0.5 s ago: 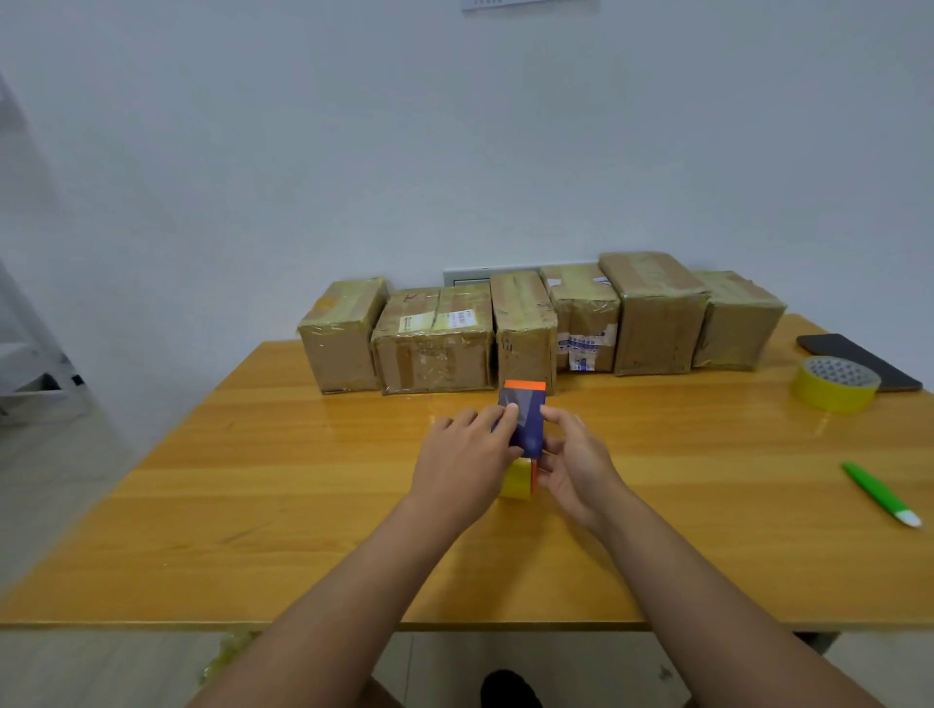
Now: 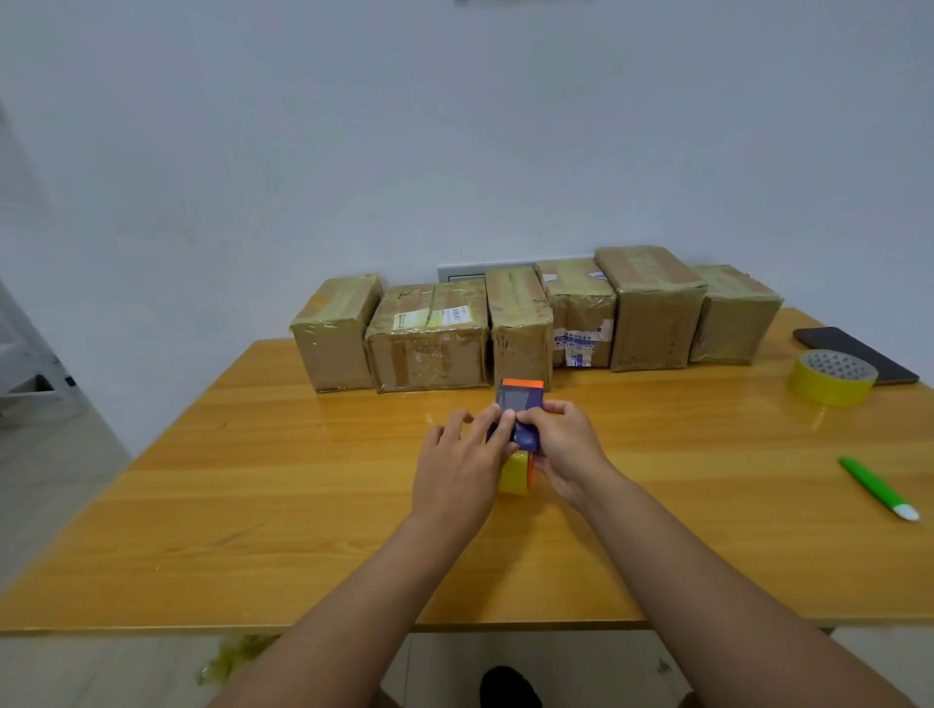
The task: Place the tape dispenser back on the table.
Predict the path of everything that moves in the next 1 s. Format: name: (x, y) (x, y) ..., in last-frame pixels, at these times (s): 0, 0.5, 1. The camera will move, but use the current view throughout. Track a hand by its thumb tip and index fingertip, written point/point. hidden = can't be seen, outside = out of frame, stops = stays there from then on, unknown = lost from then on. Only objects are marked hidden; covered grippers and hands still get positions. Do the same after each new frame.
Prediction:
blue and orange tape dispenser with yellow tape: (520, 434) (534, 420) (608, 456)
left hand: (507, 443)/(499, 417) (477, 417)/(455, 383) (483, 436)/(466, 400)
right hand: (517, 414)/(530, 403) (542, 398)/(546, 389) (607, 450)/(604, 426)

